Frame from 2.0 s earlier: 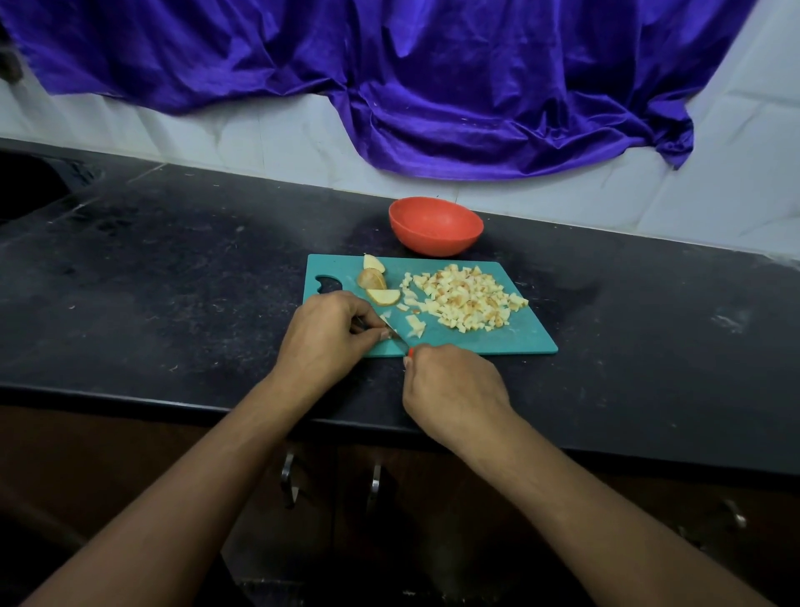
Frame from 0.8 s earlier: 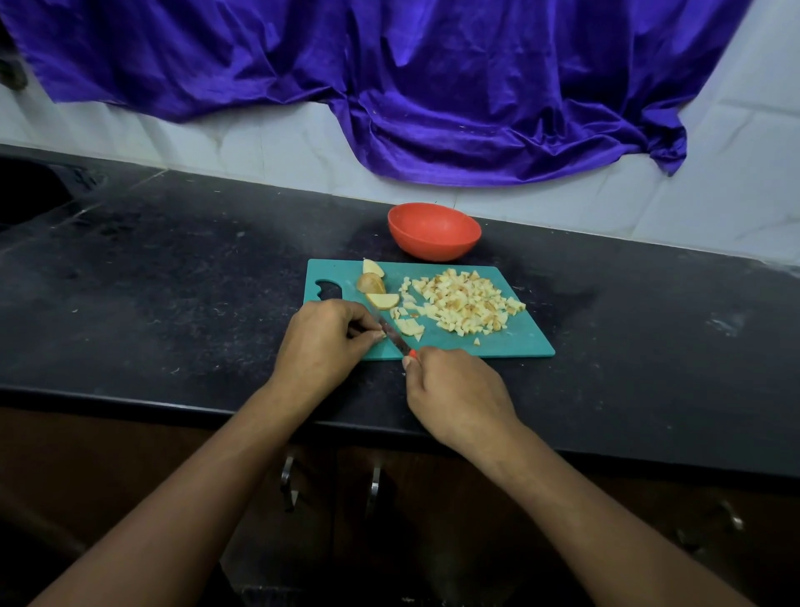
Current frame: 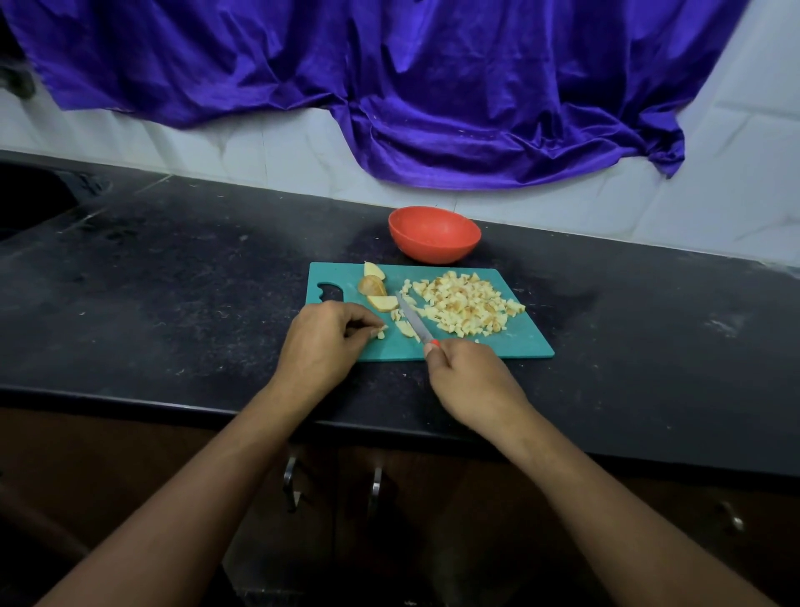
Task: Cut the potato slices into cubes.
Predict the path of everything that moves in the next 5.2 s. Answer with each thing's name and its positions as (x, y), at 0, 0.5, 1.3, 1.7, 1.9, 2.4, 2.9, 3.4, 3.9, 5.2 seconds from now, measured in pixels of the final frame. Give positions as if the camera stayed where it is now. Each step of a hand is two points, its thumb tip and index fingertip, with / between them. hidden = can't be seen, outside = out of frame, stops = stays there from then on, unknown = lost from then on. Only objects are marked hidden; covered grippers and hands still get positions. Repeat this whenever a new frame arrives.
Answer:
small knife with orange handle: (420, 327) (397, 347) (443, 320) (442, 319) (442, 320) (442, 317) (442, 318) (441, 318) (444, 321) (435, 330)
pale potato slice: (382, 303) (382, 303) (387, 302) (380, 313) (380, 318) (379, 320) (379, 320) (379, 320) (379, 320) (375, 327)
pale potato slice: (375, 287) (375, 287) (375, 287) (375, 287) (375, 287) (380, 291) (391, 297) (391, 299) (382, 297) (375, 324)
left hand: (377, 327)/(382, 319) (351, 326)/(362, 318) (390, 310)/(389, 289) (386, 315)/(378, 307) (382, 321)/(371, 314) (376, 295)/(374, 283) (381, 292)/(378, 286) (391, 302)/(397, 288) (382, 277)/(390, 281) (377, 330)/(372, 309)
right hand: (423, 341)/(430, 374) (410, 358)/(425, 372) (451, 334)/(459, 355) (452, 336)/(459, 351) (452, 337)/(459, 351) (454, 335)/(461, 349) (453, 336)/(460, 352) (453, 337)/(460, 353) (453, 336)/(460, 354) (444, 341)/(454, 362)

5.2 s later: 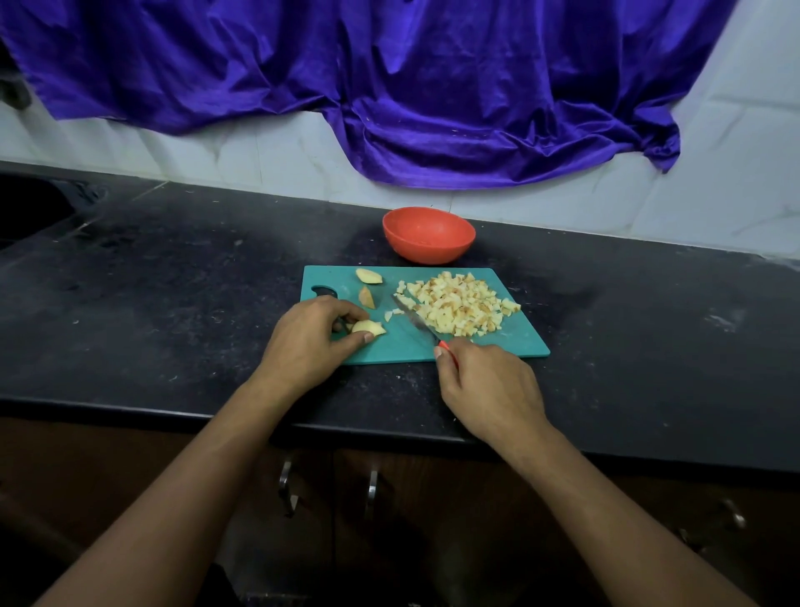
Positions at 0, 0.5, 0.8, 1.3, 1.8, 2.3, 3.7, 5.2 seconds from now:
small knife with orange handle: (428, 330) (425, 331) (410, 324) (406, 323) (410, 322) (410, 324) (413, 323) (390, 336)
right hand: (437, 342)/(448, 363) (435, 338)/(448, 365) (419, 335)/(432, 363) (417, 339)/(427, 357) (420, 338)/(429, 352) (419, 339)/(428, 356) (421, 339)/(433, 365) (397, 348)/(409, 369)

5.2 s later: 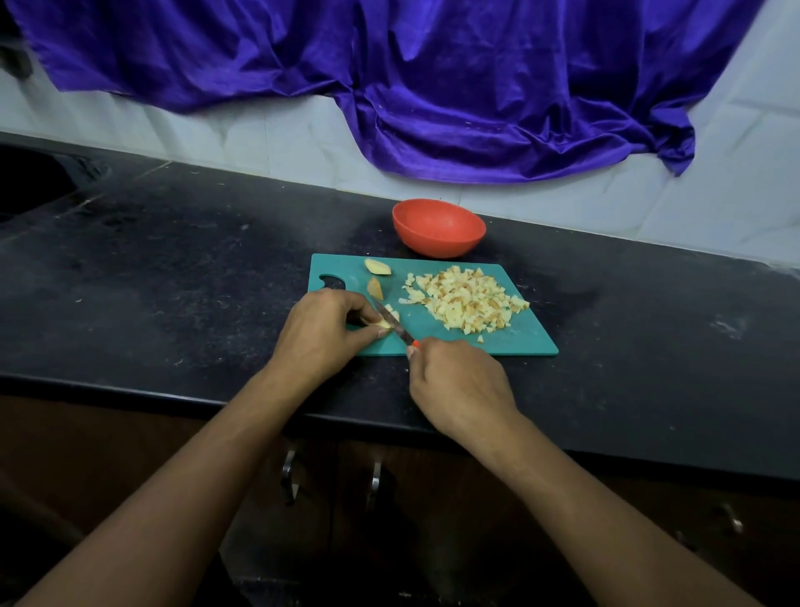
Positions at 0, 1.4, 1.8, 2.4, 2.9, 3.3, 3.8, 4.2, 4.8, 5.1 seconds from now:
small knife with orange handle: (400, 329) (397, 339) (397, 326) (390, 338) (394, 331) (436, 300) (446, 296) (447, 296) (430, 306) (408, 320)
left hand: (384, 328)/(380, 317) (377, 327)/(376, 319) (372, 325)/(376, 317) (370, 327)/(372, 319) (368, 325)/(372, 316) (361, 327)/(372, 315) (378, 336)/(400, 306) (383, 337)/(413, 319) (393, 324)/(388, 299) (391, 326)/(385, 294)
right hand: (407, 341)/(418, 363) (401, 345)/(414, 362) (404, 339)/(412, 361) (396, 345)/(406, 361) (401, 341)/(410, 369) (443, 316)/(445, 351) (452, 316)/(450, 348) (452, 315)/(448, 348) (434, 320)/(437, 360) (412, 332)/(419, 360)

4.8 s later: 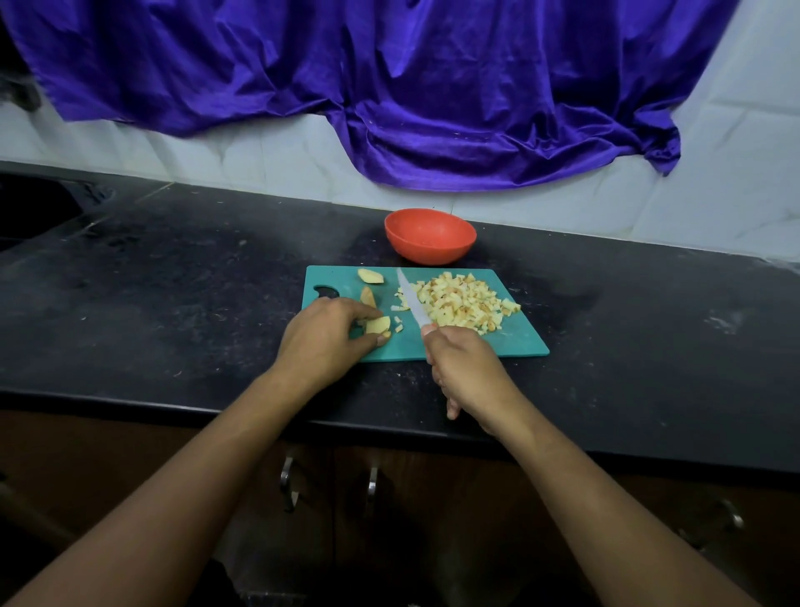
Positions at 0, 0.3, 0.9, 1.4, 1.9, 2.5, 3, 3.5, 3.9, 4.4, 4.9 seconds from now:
small knife with orange handle: (418, 310) (398, 325) (393, 336) (403, 329) (389, 336) (387, 336) (385, 335) (382, 334) (398, 333) (383, 332) (376, 333)
left hand: (385, 330)/(380, 306) (383, 332)/(376, 301) (381, 335)/(374, 317) (382, 334)/(372, 320) (379, 335)/(373, 324) (379, 336)/(373, 324) (376, 336)/(372, 322) (376, 334)/(369, 326) (378, 334)/(369, 327) (371, 333)/(367, 321) (372, 334)/(366, 327)
right hand: (423, 324)/(427, 363) (402, 337)/(410, 364) (395, 352)/(406, 354) (406, 340)/(417, 366) (392, 344)/(404, 362) (394, 357)/(404, 359) (398, 367)/(406, 356) (393, 355)/(401, 354) (405, 347)/(416, 363) (389, 343)/(401, 364) (383, 349)/(394, 359)

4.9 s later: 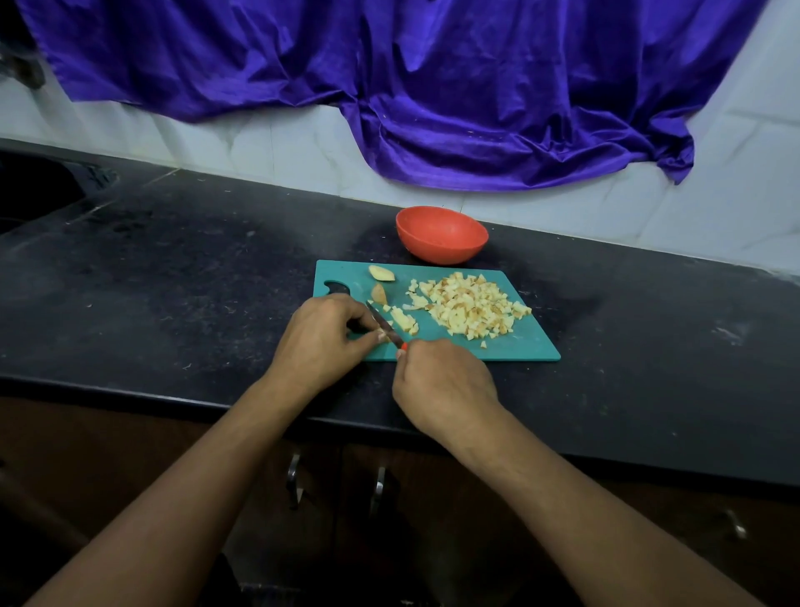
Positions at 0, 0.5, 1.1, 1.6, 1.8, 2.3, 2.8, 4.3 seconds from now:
small knife with orange handle: (390, 333) (392, 342) (393, 342) (427, 331) (440, 328) (435, 319) (434, 320) (392, 335)
potato slice with brown skin: (379, 294) (379, 294) (379, 294) (379, 294) (379, 294) (382, 293) (384, 324) (379, 331)
left hand: (384, 334)/(378, 326) (381, 333)/(380, 329) (352, 316)/(363, 306) (349, 316)/(361, 304) (352, 319)/(364, 307) (375, 295)/(388, 289) (385, 315)/(386, 301) (376, 332)/(377, 328)
right hand: (397, 350)/(406, 360) (400, 359)/(412, 365) (400, 353)/(414, 381) (436, 340)/(449, 362) (448, 337)/(461, 367) (442, 332)/(452, 362) (440, 333)/(451, 362) (400, 347)/(410, 362)

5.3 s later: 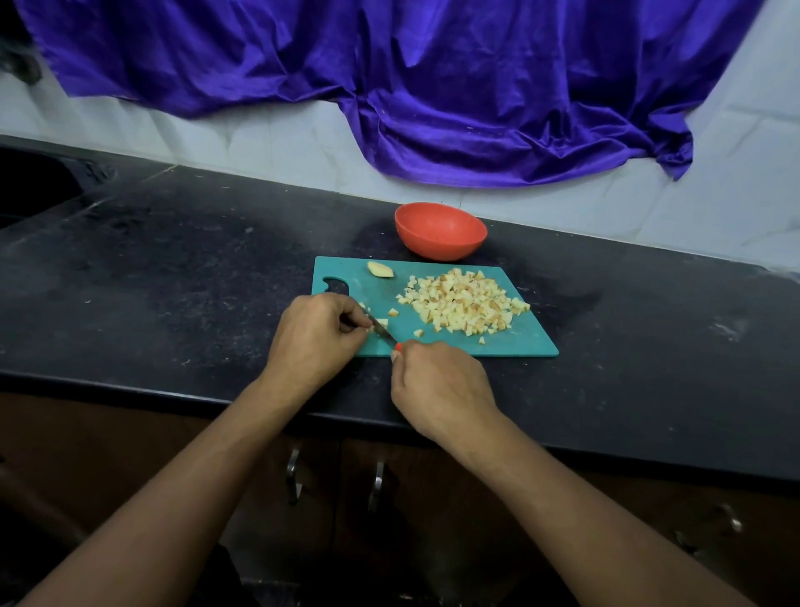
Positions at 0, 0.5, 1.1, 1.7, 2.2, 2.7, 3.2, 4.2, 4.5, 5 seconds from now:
small knife with orange handle: (385, 334) (381, 333) (400, 314) (413, 307) (395, 322) (388, 326) (384, 325) (385, 326) (379, 330) (384, 337)
left hand: (361, 326)/(370, 324) (368, 327)/(356, 323) (360, 326)/(368, 311) (373, 333)/(388, 314) (380, 331)/(371, 313) (375, 326)/(373, 319) (374, 327)/(371, 324) stops
right hand: (394, 344)/(404, 359) (390, 344)/(401, 361) (408, 329)/(418, 366) (421, 322)/(425, 361) (401, 336)/(408, 361) (393, 337)/(402, 355) (390, 342)/(400, 352) (391, 339)/(402, 363) (385, 346)/(395, 355) (390, 355)/(400, 359)

